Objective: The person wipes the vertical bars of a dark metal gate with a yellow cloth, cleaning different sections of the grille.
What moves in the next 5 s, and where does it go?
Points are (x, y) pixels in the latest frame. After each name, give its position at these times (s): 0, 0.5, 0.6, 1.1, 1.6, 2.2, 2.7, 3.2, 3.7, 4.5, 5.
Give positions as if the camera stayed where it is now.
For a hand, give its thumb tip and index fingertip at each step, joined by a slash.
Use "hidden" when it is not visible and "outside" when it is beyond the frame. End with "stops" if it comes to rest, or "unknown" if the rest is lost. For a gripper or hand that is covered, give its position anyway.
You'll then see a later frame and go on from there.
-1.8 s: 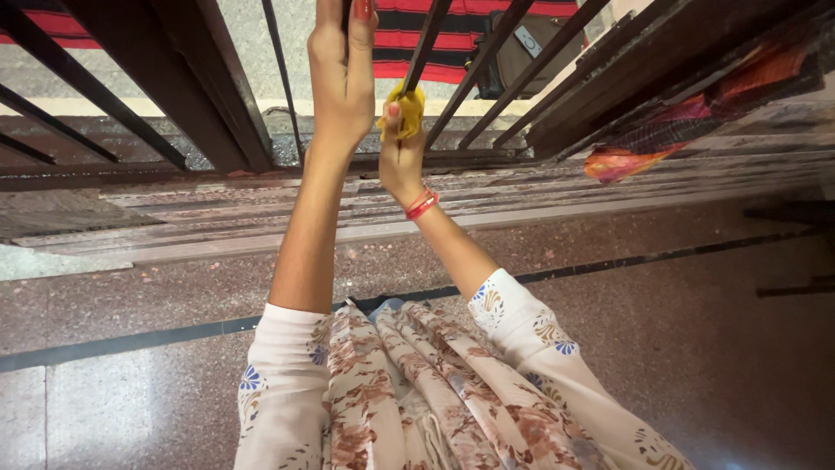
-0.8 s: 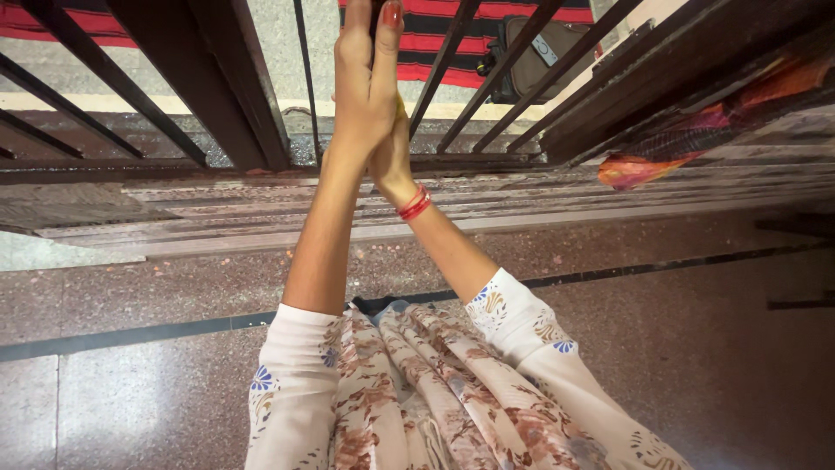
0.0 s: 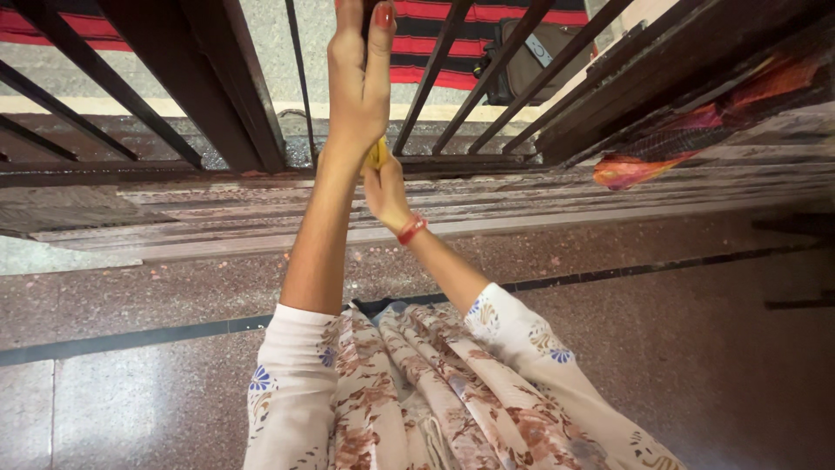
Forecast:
yellow cloth: (378, 154) (495, 120) (492, 78) (459, 35) (422, 86) (424, 154) (512, 72) (536, 28) (472, 119) (561, 66) (576, 53)
left hand: (384, 11)/outside (385, 12)/(391, 2) (386, 10)/outside (384, 13)/(390, 1) (375, 13)/(381, 3) (373, 11)/(380, 6) (368, 7)/(377, 11) outside/(375, 7) outside/(335, 12) outside/(329, 11) outside/(367, 5)
right hand: (372, 160)/(365, 146) (482, 147)/(499, 116) (480, 106)/(486, 73) (452, 33)/(437, 9) (413, 92)/(404, 86) (426, 170)/(417, 150) (505, 97)/(504, 59) (539, 18)/(500, 12) (472, 141)/(477, 94) (554, 89)/(568, 50) (576, 48)/(561, 36)

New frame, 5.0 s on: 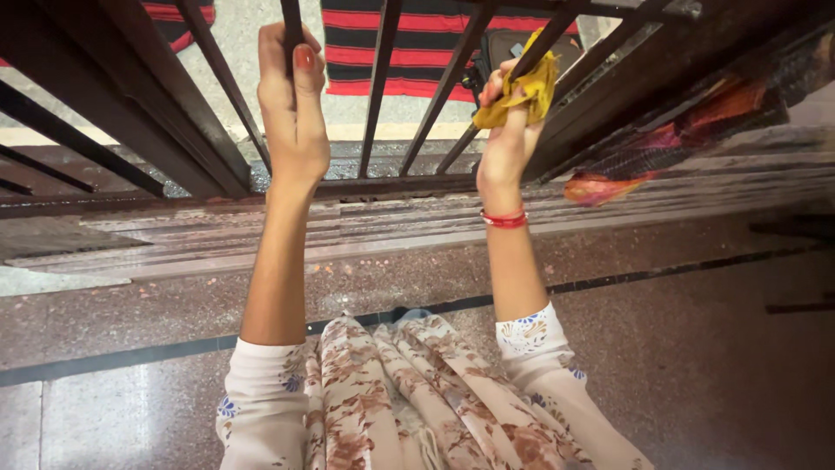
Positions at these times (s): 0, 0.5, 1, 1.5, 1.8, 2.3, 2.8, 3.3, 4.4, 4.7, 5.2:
yellow cloth: (523, 89) (458, 153) (553, 152) (575, 68) (553, 87) (501, 135) (487, 186) (500, 185) (590, 85) (539, 125) (505, 182)
left hand: (305, 50)/(316, 55) (264, 51)/(278, 60) (252, 51)/(268, 58) (253, 49)/(268, 56) (256, 48)/(271, 57) (260, 50)/(274, 57) (257, 53)/(269, 60) (258, 51)/(273, 58) (270, 55)/(283, 62) (267, 52)/(281, 60) (263, 49)/(276, 57)
right hand: (522, 85)/(509, 72) (457, 158)/(449, 142) (558, 166)/(571, 146) (586, 72)/(583, 34) (567, 79)/(540, 72) (512, 132)/(491, 135) (494, 195)/(498, 174) (517, 181)/(515, 167) (574, 89)/(602, 50) (530, 140)/(549, 103) (501, 201)/(513, 175)

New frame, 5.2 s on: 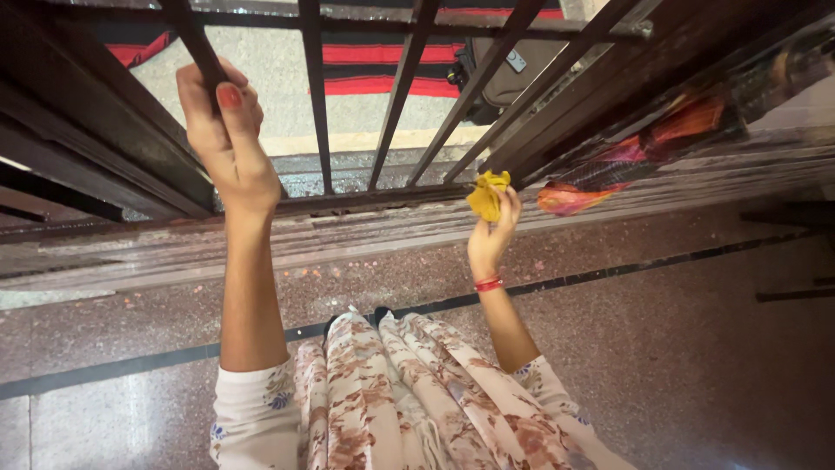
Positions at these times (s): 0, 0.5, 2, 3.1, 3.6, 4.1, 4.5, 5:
yellow cloth: (488, 195) (476, 187) (380, 206) (343, 209) (306, 203) (295, 230) (299, 232) (302, 227)
left hand: (224, 89)/(242, 92) (226, 90)/(243, 93) (236, 95)/(251, 92) (245, 94)/(258, 89) (249, 92)/(262, 89) (250, 93)/(262, 88) (256, 92)/(269, 91) (248, 93)/(261, 89)
right hand: (485, 214)/(495, 188) (470, 202)/(482, 178) (382, 214)/(385, 199) (347, 225)/(346, 206) (303, 220)/(296, 202) (302, 235)/(290, 221) (307, 232)/(298, 217) (318, 231)/(305, 209)

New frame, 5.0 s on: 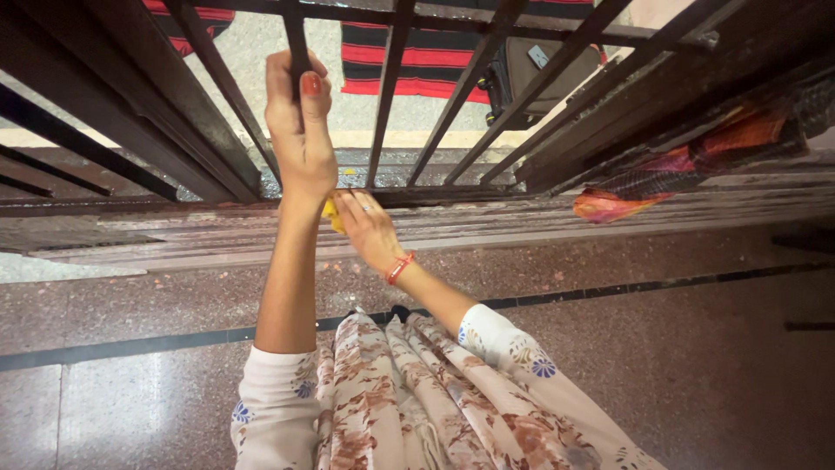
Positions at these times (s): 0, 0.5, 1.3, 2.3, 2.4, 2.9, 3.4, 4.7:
yellow cloth: (334, 214) (441, 207) (528, 206) (602, 107) (585, 116) (514, 177) (552, 160) (470, 176)
left hand: (310, 76)/(319, 74) (301, 74)/(312, 80) (290, 78)/(300, 80) (282, 74)/(295, 77) (282, 73)/(295, 78) (282, 74)/(295, 77) (280, 74)/(293, 75) (275, 73)/(289, 76)
right hand: (349, 220)/(339, 196) (449, 224)/(449, 195) (530, 219)/(550, 198) (586, 114)/(611, 110) (574, 125)/(593, 116) (517, 188)/(525, 177) (537, 179)/(559, 162) (471, 189)/(479, 173)

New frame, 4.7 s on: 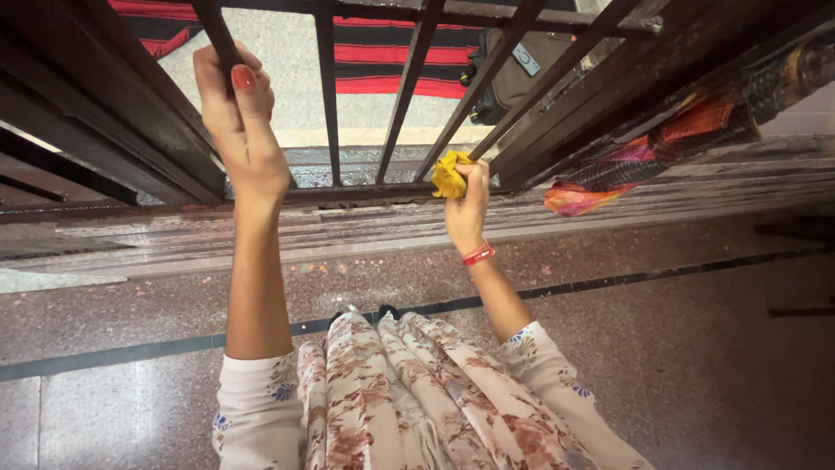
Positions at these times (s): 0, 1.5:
yellow cloth: (450, 174) (419, 162)
right hand: (452, 187)/(458, 170) (426, 176)/(426, 159)

